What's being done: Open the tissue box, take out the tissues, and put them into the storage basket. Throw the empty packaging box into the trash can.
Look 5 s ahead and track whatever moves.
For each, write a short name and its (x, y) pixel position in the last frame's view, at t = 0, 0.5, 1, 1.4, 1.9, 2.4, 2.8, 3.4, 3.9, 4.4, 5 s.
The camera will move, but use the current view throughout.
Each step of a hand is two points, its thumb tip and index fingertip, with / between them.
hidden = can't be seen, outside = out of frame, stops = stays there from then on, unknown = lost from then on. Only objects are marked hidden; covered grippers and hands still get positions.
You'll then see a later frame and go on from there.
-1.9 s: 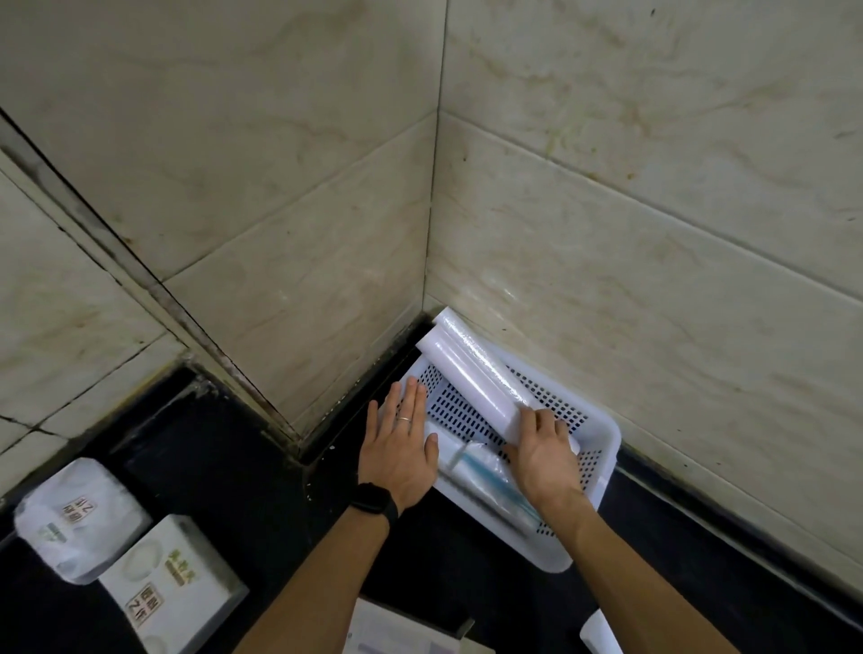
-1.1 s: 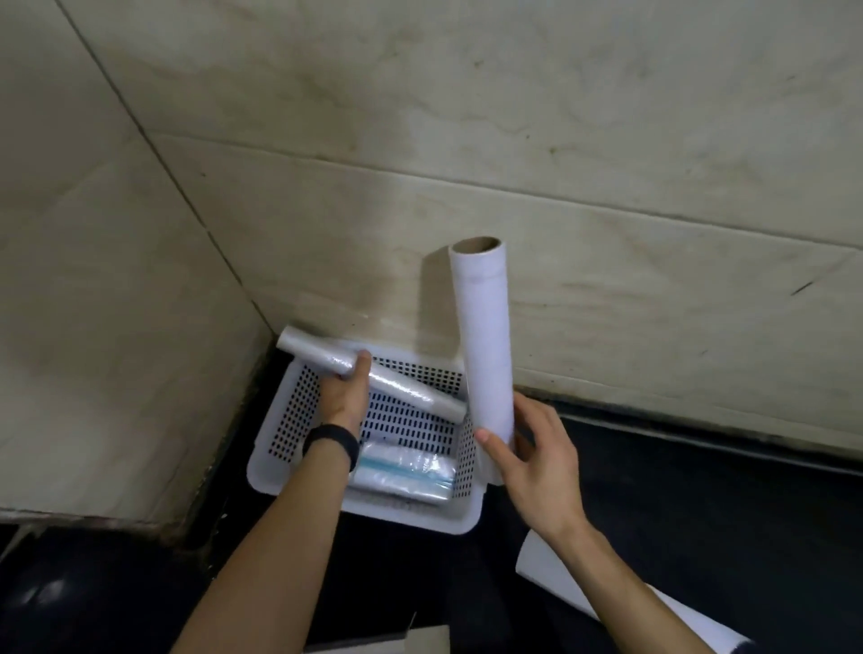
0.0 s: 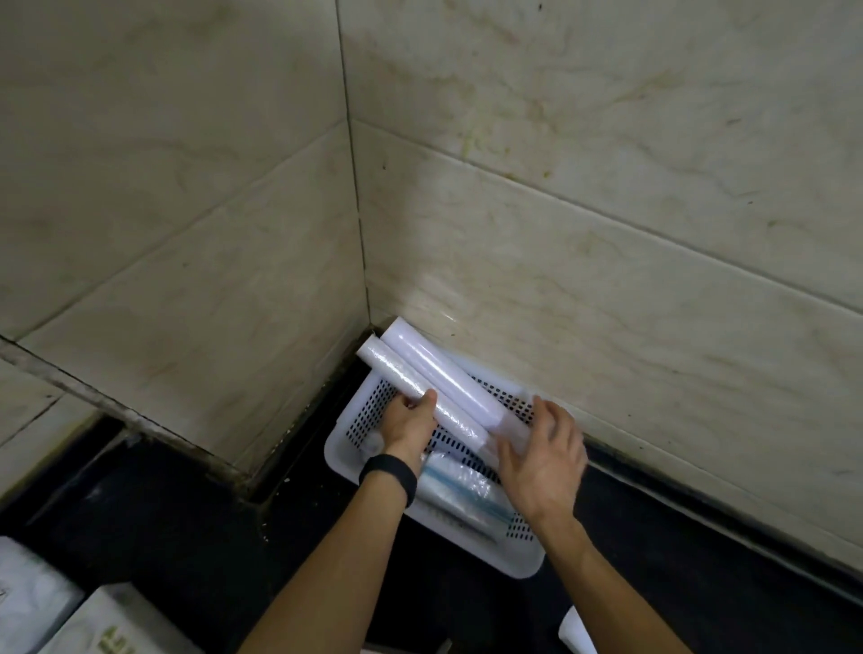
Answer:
clear bag bundle with blue stripe: (465, 494) (465, 494) (458, 492) (456, 494) (404, 468) (419, 487) hidden hidden hidden hidden hidden
white folded bag bundle: (374, 446) (374, 446) (412, 467) (409, 447) (356, 429) (404, 453) (410, 468) (423, 479) (428, 476) (410, 466) (410, 466)
curled white printed packaging sleeve: (576, 632) (576, 632) (576, 632) (576, 632) (576, 632) (576, 632) (576, 632) (576, 632) (576, 632) (576, 632) outside
left hand: (433, 393)/(431, 395) (437, 394)/(434, 401) (388, 451)/(404, 440) (379, 428)/(384, 424) (338, 435)/(337, 428) (382, 435)/(377, 442) (389, 447)/(395, 444) (408, 465)/(431, 457) (418, 459)/(438, 437) (390, 651)/(422, 573) outside
right hand: (500, 438)/(536, 400) (533, 486)/(573, 436) (494, 511)/(500, 501) (504, 512)/(503, 502) (456, 478)/(452, 470) (503, 495)/(512, 464) (527, 521)/(545, 476) (528, 523)/(561, 476) (531, 518)/(577, 480) outside/(669, 639) outside

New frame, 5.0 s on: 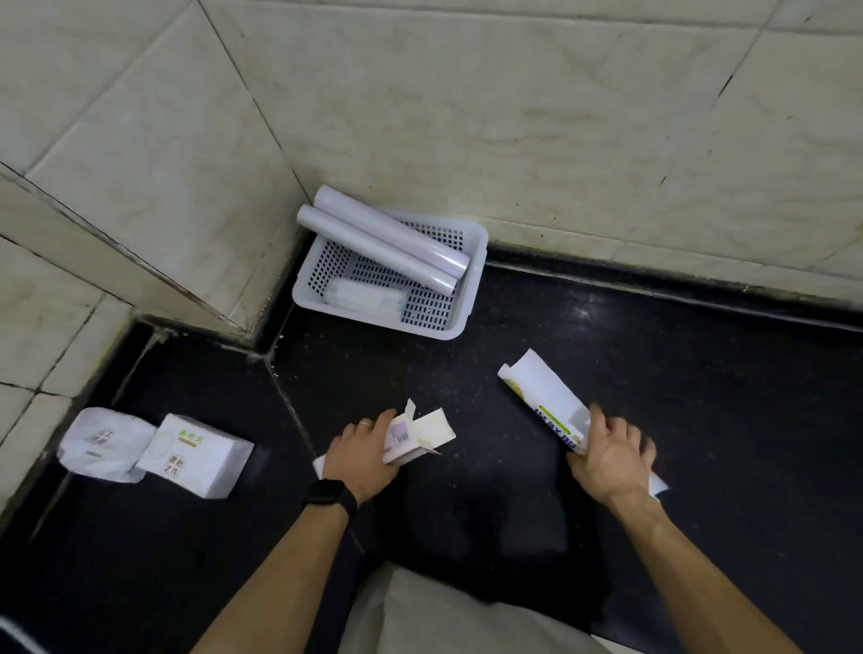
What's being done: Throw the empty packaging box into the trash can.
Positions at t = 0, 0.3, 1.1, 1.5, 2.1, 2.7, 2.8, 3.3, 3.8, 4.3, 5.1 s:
open white and purple carton: (391, 442) (411, 455) (608, 571) outside outside outside stops
curled white printed packaging sleeve: (569, 415) (542, 442) outside outside outside outside outside stops
boxy white tissue pack: (196, 456) (196, 456) (196, 456) (196, 456) (196, 456) (196, 456) (196, 456) (196, 456) (196, 456) (184, 456) (162, 347)
left hand: (411, 452)/(392, 410) (428, 470)/(418, 408) (655, 591)/(635, 505) outside outside outside outside/(850, 576) (445, 638)/(398, 586) (214, 562)/(178, 538) (213, 536)/(177, 515) (147, 456)/(94, 436)
right hand: (569, 453)/(597, 407) (553, 481)/(574, 470) outside outside outside outside outside outside/(558, 592) (252, 556)/(252, 502) (185, 513)/(188, 450) (159, 387)/(161, 337)

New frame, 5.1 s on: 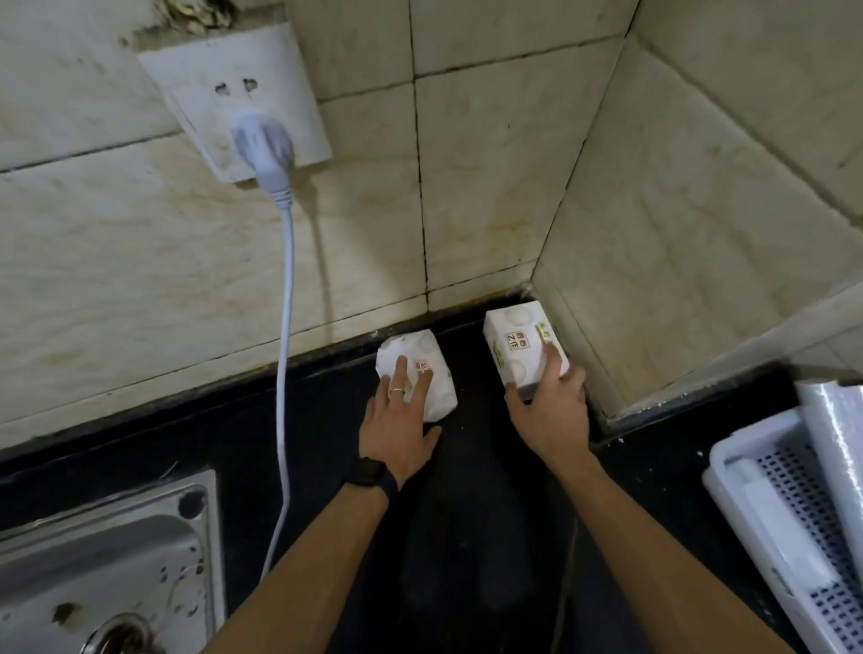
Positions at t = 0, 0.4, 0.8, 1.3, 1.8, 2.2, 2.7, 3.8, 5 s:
boxy white tissue pack: (526, 345) (513, 334) (529, 369) (529, 369) (529, 369) (529, 369) (529, 369) hidden hidden
crumpled soft white tissue pack: (417, 372) (418, 372) (448, 354) (486, 298) (541, 328) (543, 326) (549, 348) hidden hidden
left hand: (437, 429)/(424, 370) (428, 415)/(424, 391) (442, 393)/(457, 366) (495, 337)/(491, 323) (544, 370)/(537, 358) (533, 390)/(539, 346) (536, 533)/(546, 467) unknown
right hand: (506, 391)/(549, 351) (505, 385)/(539, 347) (528, 425)/(553, 382) (523, 494)/(557, 460) (558, 525)/(600, 486) (558, 525)/(599, 486) (611, 603)/(640, 554) unknown

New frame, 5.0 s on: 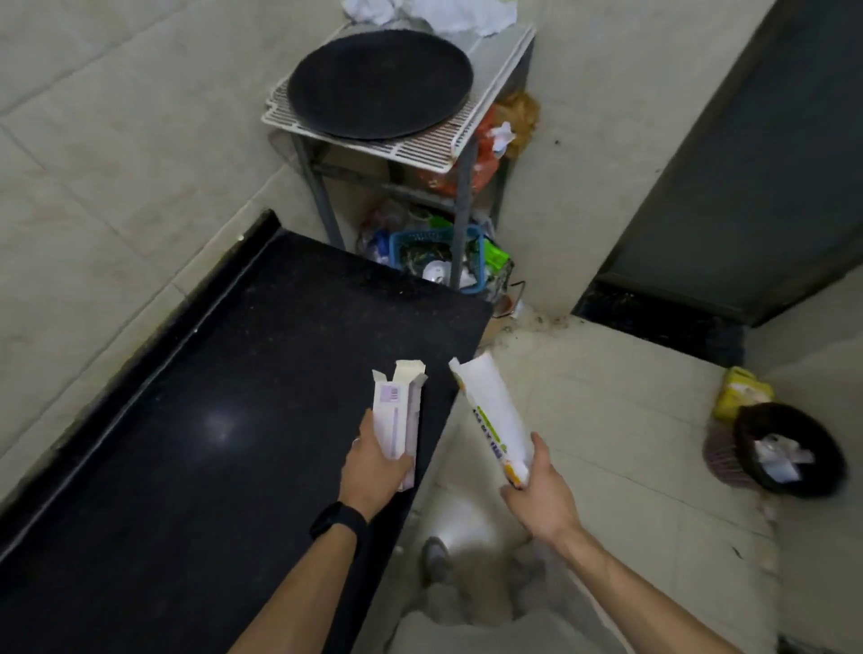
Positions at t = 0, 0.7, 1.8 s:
open white and purple carton: (396, 421) (846, 397) (836, 408)
curled white printed packaging sleeve: (500, 425) outside outside
left hand: (414, 455)/(377, 411) (830, 427)/(816, 372) (839, 423)/(813, 406)
right hand: (508, 487)/(534, 437) outside (854, 465)/(859, 479)

